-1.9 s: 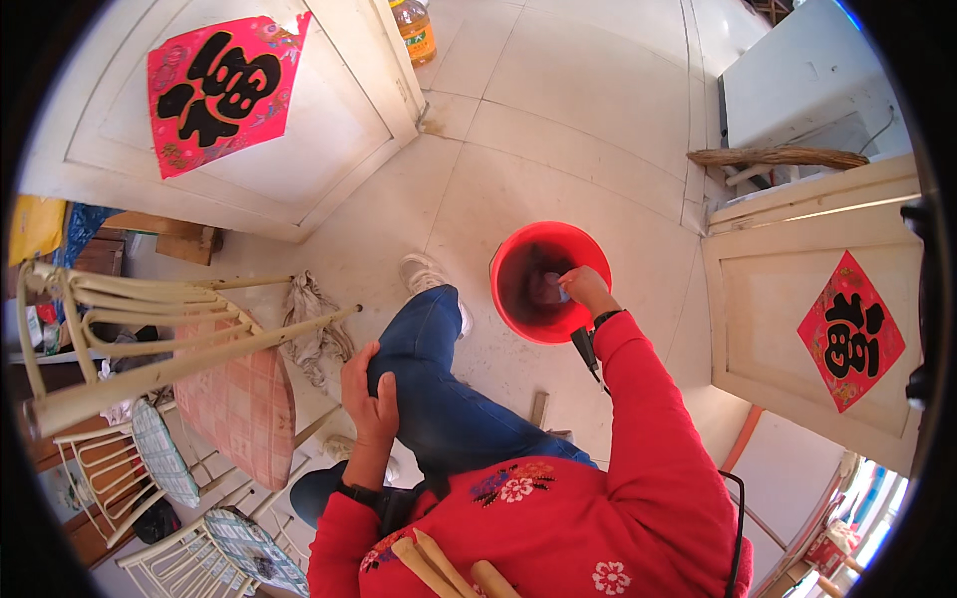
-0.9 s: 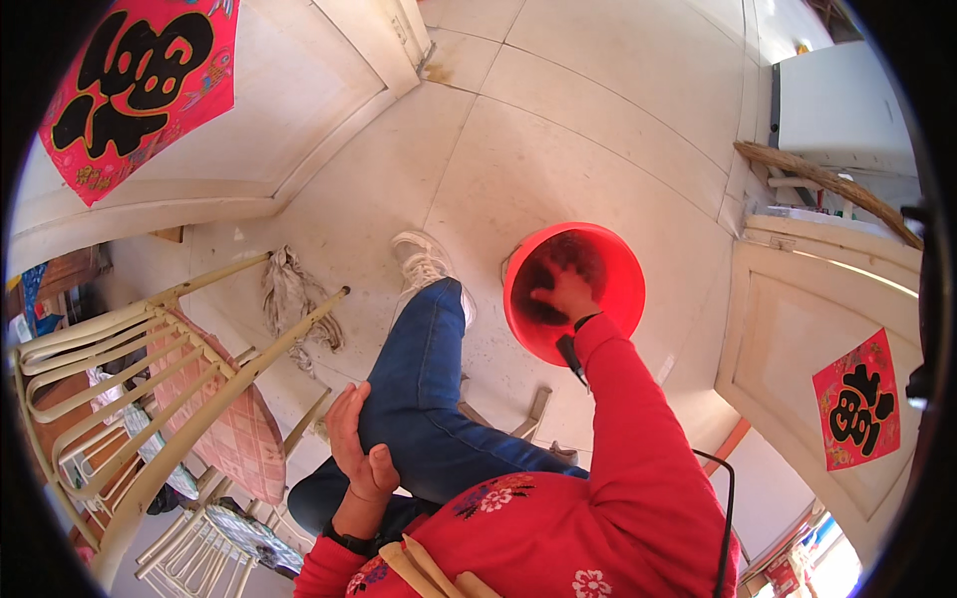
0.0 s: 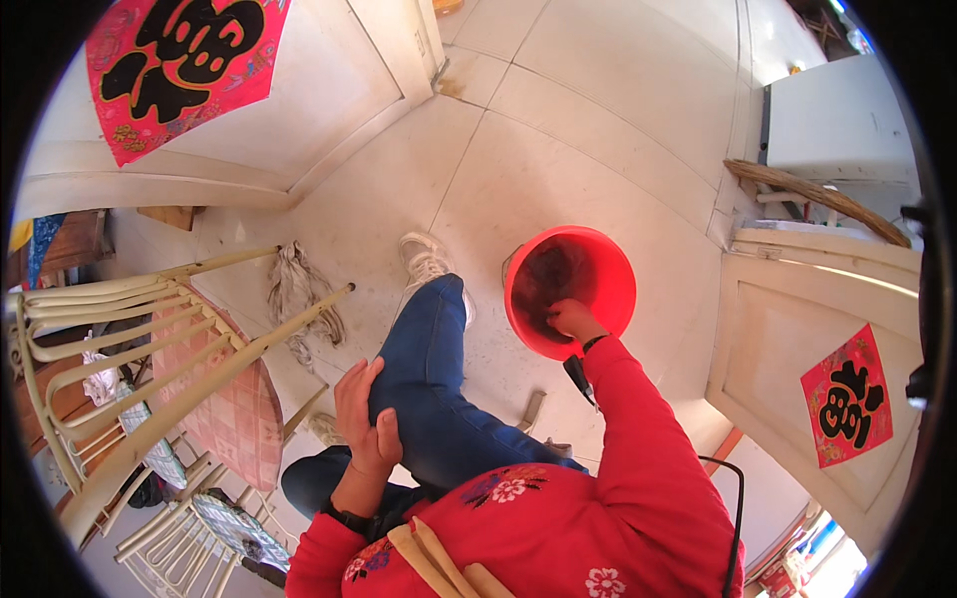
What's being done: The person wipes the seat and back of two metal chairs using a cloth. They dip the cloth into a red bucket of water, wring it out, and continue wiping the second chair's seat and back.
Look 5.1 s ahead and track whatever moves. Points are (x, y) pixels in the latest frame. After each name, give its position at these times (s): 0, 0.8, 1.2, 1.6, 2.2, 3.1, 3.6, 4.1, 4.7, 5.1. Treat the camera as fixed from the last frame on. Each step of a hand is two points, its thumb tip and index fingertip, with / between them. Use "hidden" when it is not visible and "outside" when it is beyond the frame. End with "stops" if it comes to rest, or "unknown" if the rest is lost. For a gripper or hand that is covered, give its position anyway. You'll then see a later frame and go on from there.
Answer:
dark grey cloth: (547, 315) (582, 343) (574, 321) (587, 326) (602, 322) (593, 340) (595, 332) (626, 325) (636, 373) (618, 386)
left hand: (391, 407)/(374, 366) (572, 306)/(589, 313) (576, 293)/(587, 303) (589, 293)/(602, 301) (581, 290)/(586, 274) (591, 299)/(595, 310) (586, 294)/(596, 304) (609, 328)/(612, 300) (607, 347)/(591, 342) (608, 371)/(609, 344)
right hand: (551, 320)/(550, 314) (587, 360)/(592, 350) (585, 316)/(591, 308) (604, 294)/(598, 303) (608, 307)/(610, 282) (606, 294)/(594, 291) (616, 285)/(597, 295) (653, 327)/(652, 302) (677, 350)/(674, 325) (639, 393)/(672, 328)

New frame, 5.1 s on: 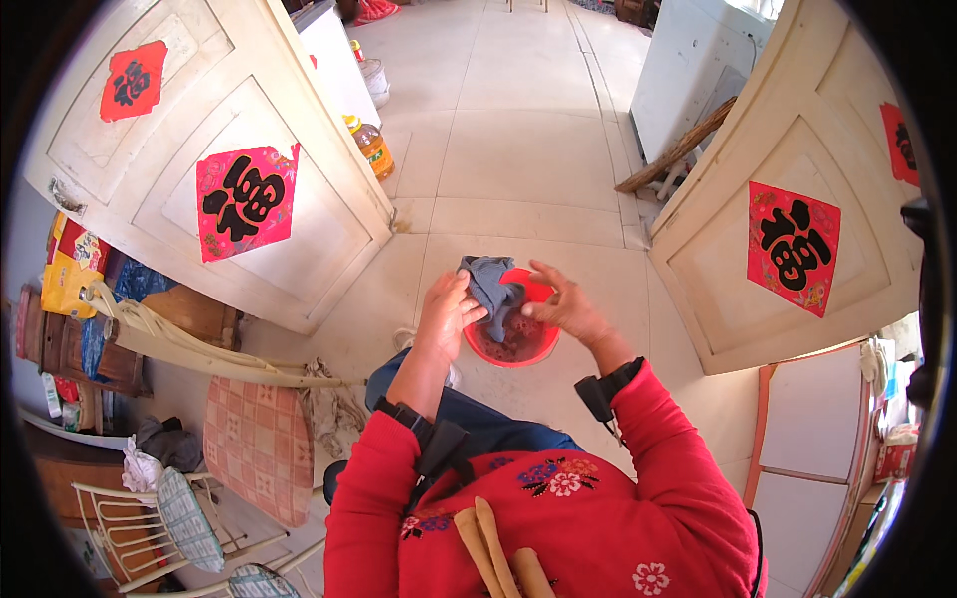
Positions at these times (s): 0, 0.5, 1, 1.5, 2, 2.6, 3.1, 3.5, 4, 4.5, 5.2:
dark grey cloth: (490, 290) (515, 276) (510, 267) (479, 298) (461, 288) (518, 273) (491, 297) (474, 305) (498, 325) (504, 314) (513, 311)
left hand: (463, 269)/(475, 272) (445, 293)/(451, 295) (514, 313)/(494, 268) (475, 296)/(501, 295) (477, 293)/(478, 280) (508, 330)/(458, 265) (504, 324)/(492, 283) (482, 314)/(479, 318) (515, 341)/(516, 334) (500, 321)/(493, 313) (509, 312)/(504, 305)
right hand: (528, 307)/(534, 266) (536, 278)/(532, 262) (522, 257)/(508, 247) (486, 316)/(479, 288) (510, 294)/(511, 272) (522, 268)/(533, 258) (492, 292)/(499, 282) (521, 312)/(506, 270) (506, 316)/(482, 302) (514, 323)/(514, 312) (516, 331)/(525, 321)

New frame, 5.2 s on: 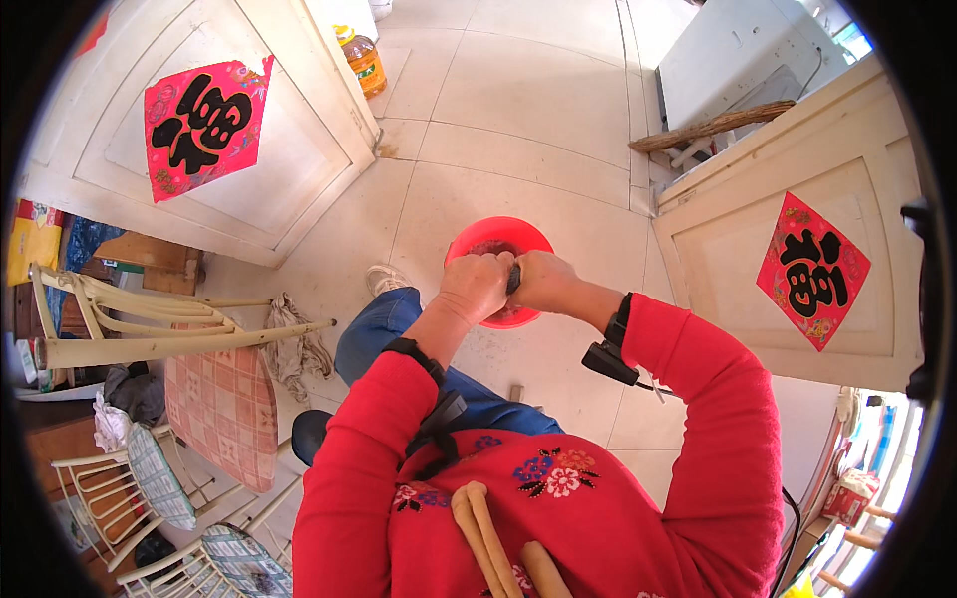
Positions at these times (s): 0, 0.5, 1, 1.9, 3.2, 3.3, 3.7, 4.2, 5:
dark grey cloth: (511, 278) (502, 249) (510, 208) (237, 309) (217, 444) (210, 447) (210, 432) (225, 379) (183, 335)
left hand: (506, 278)/(501, 269) (512, 272)/(496, 244) (508, 216)/(519, 207) (215, 316)/(240, 289) (209, 457)/(211, 433) (203, 462)/(202, 432) (199, 483)/(202, 444) (239, 452)/(234, 459) (235, 458)/(234, 462)
right hand: (512, 303)/(523, 292) (534, 270)/(537, 230) (521, 212)/(517, 195) (339, 505)/(287, 499) (196, 536)/(177, 521) (195, 485)/(170, 477) (213, 439)/(200, 420) (245, 389)/(228, 385) (197, 336)/(187, 337)

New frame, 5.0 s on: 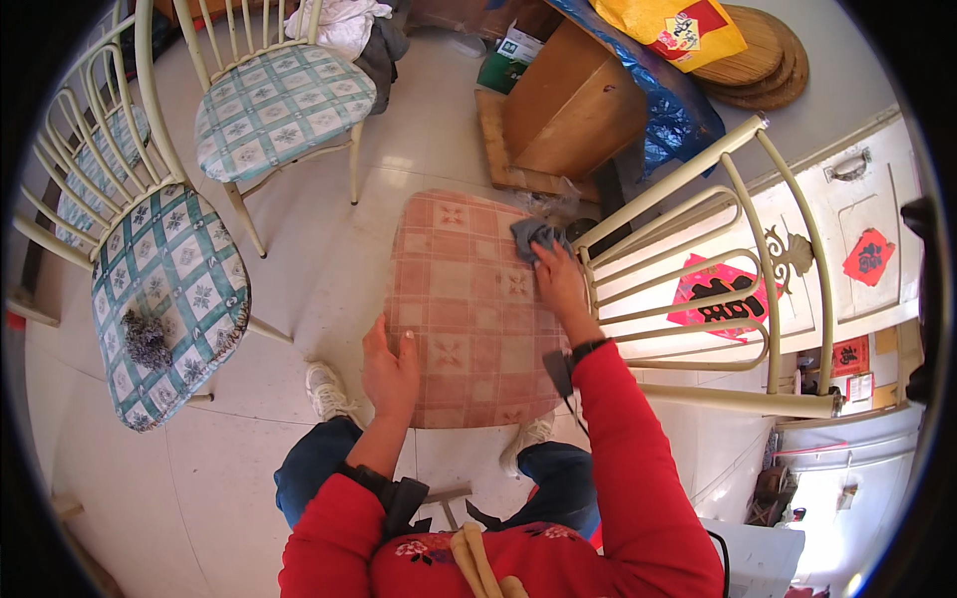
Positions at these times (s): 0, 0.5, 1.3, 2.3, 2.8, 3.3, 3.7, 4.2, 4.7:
dark grey cloth: (538, 239) (546, 345) (522, 357) (500, 205) (489, 387) (469, 238) (466, 203) (451, 402) (467, 318)
left hand: (406, 336)/(381, 317) (407, 336)/(380, 318) (405, 330)/(381, 316) (404, 332)/(384, 319) (400, 328)/(383, 315) (400, 331)/(383, 318) (401, 330)/(385, 320) (380, 318)/(385, 315) (371, 315)/(382, 314)
right hand: (540, 265)/(535, 244) (546, 373)/(544, 349) (520, 391)/(512, 370) (509, 230)/(497, 210) (497, 421)/(482, 405) (484, 259)/(469, 240) (475, 223)/(459, 206) (467, 434)/(449, 425) (491, 329)/(499, 290)

